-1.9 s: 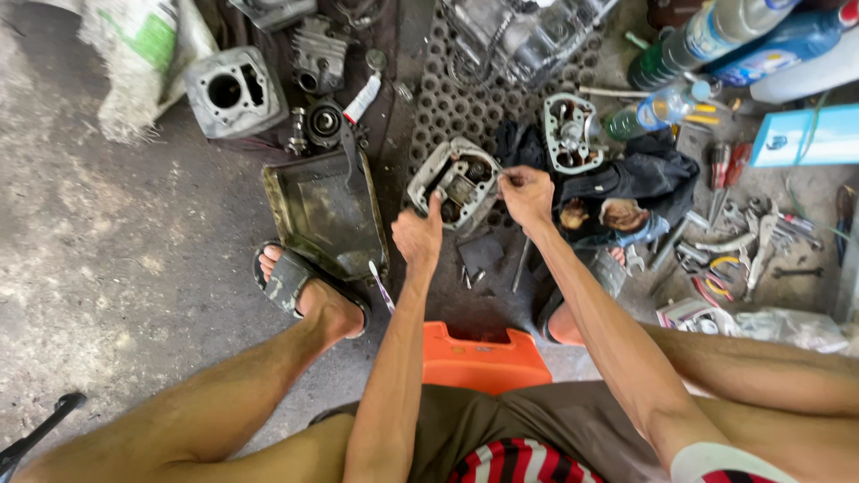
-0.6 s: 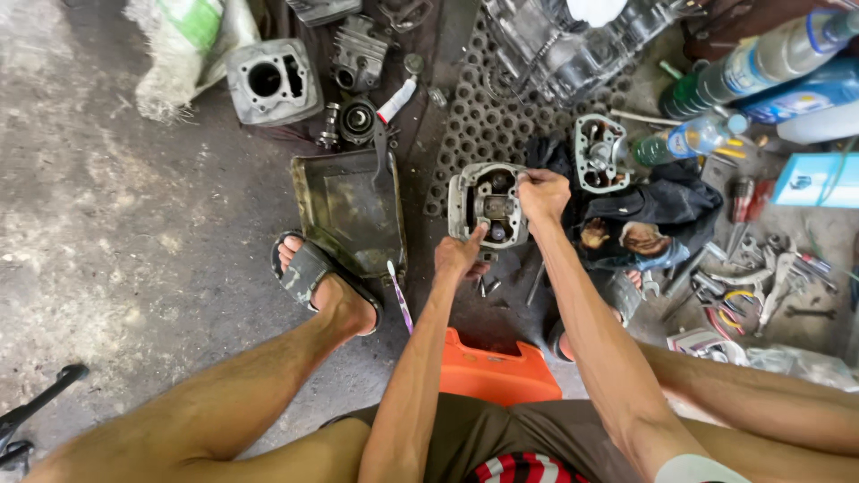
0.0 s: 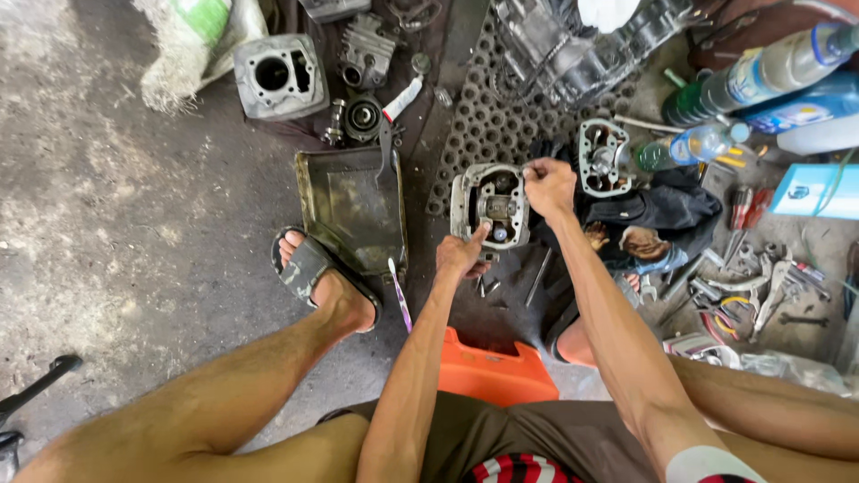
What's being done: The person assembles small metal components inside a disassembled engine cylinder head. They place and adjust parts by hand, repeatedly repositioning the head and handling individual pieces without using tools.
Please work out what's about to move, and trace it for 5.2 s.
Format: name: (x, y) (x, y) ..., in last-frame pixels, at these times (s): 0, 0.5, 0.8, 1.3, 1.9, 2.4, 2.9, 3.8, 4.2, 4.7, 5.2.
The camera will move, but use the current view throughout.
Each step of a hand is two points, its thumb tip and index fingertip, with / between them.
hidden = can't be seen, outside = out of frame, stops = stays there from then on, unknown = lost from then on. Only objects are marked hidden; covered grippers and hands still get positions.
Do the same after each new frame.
left hand: (491, 226)/(481, 259) (491, 225)/(483, 257) (489, 226)/(482, 260) (490, 221)/(483, 254) (507, 235)/(513, 266) (486, 192)/(473, 187) (474, 201)/(466, 199) stops
right hand: (529, 172)/(527, 166) (527, 172)/(527, 166) (525, 174)/(524, 168) (524, 172)/(522, 165) (519, 175)/(517, 169) (531, 180)/(530, 176) (500, 171)/(499, 166) (496, 178)/(497, 173) stops

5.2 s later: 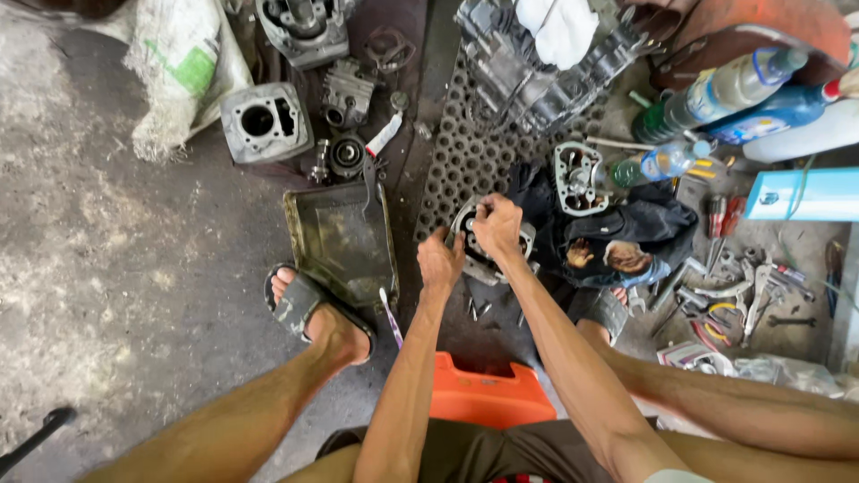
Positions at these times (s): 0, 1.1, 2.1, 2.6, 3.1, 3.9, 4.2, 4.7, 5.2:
engine cylinder head: (485, 241) (486, 240) (490, 214) (496, 209) stops
left hand: (459, 233)/(451, 232) (461, 232)/(453, 229) (467, 227)/(446, 215) (445, 231)/(446, 226) stops
right hand: (482, 209)/(480, 204) (482, 207)/(482, 206) (541, 172)/(539, 171) (474, 225)/(474, 221) (473, 233)/(476, 222) (467, 230)/(467, 226) (467, 236)/(466, 233) (468, 235)/(469, 233) (466, 228)/(465, 224)

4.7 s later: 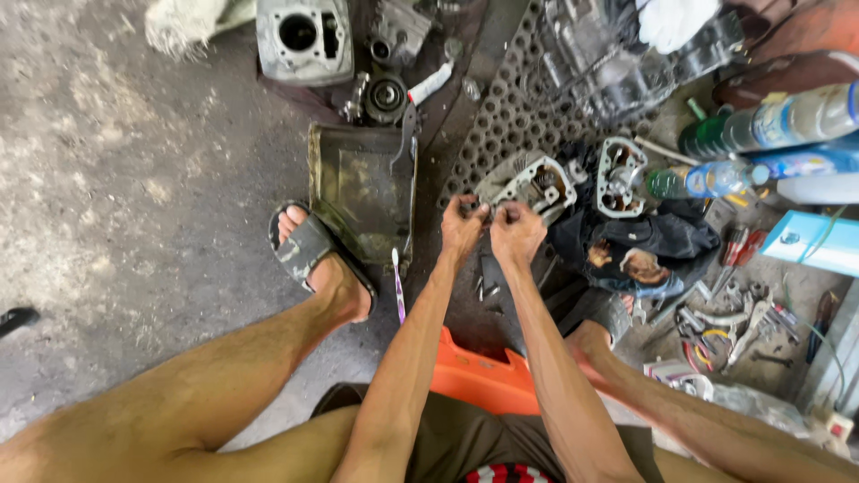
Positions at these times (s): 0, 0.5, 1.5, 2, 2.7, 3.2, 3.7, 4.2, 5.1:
left hand: (486, 207)/(476, 201) (484, 205)/(475, 199) (490, 196)/(490, 192) stops
right hand: (501, 211)/(502, 209) (500, 203)/(500, 198) (554, 184)/(560, 173) (562, 192)/(572, 171) (559, 195)/(571, 173) stops

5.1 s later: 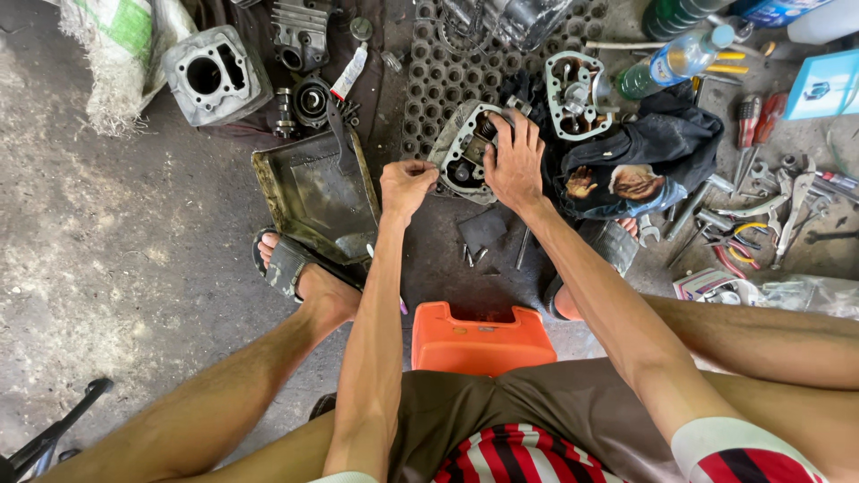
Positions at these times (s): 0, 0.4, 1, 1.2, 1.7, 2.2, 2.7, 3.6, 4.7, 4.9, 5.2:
left hand: (436, 175)/(436, 168) (436, 176)/(436, 170) (437, 175)/(436, 169) (439, 176)/(436, 174) (441, 169)/(435, 167) (436, 174)/(432, 170) (435, 177)/(433, 172) (437, 170)/(439, 169) (442, 160)/(444, 160) stops

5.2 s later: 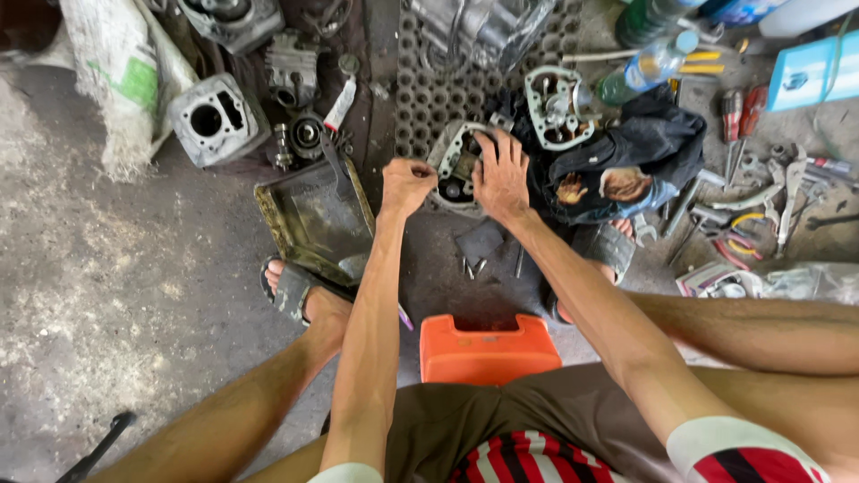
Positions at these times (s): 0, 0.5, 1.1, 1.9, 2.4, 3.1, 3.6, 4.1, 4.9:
left hand: (438, 176)/(437, 176) (429, 193)/(430, 189) (418, 211)/(415, 208) (450, 201)/(449, 193) (422, 208)/(422, 205) (421, 213)/(426, 214) (428, 211)/(432, 214) stops
right hand: (481, 159)/(477, 134) (482, 160)/(476, 131) (487, 153)/(485, 129) (451, 199)/(450, 191) (438, 175)/(437, 170) (443, 169)/(444, 165) (431, 179)/(435, 179) (442, 166)/(445, 165) (444, 155)/(448, 155)

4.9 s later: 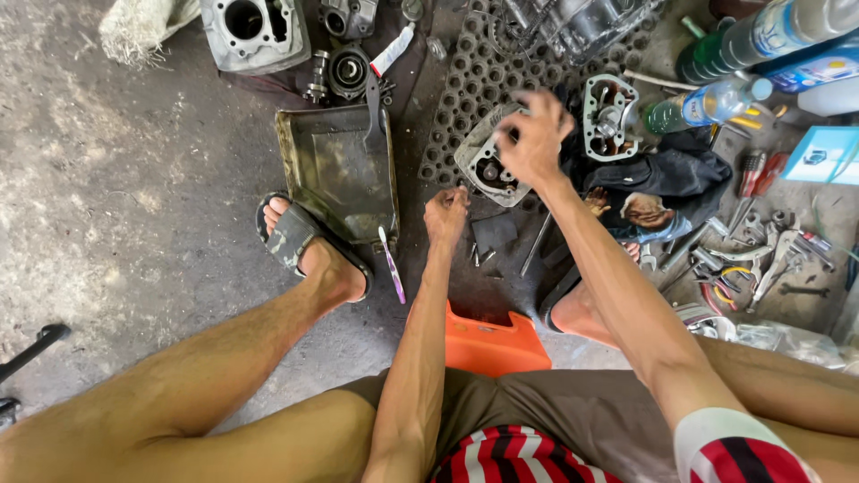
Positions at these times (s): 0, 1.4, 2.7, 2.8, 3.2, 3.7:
left hand: (463, 189)/(463, 193) (454, 176)/(455, 179) (492, 149)/(499, 141) (489, 148)/(492, 137) (492, 148)/(497, 138) (500, 128)/(479, 113)
right hand: (496, 132)/(501, 133) (525, 126)/(532, 119) (512, 141)/(511, 137) (510, 142)/(510, 134) (502, 148)/(509, 135) (544, 184)/(546, 182)

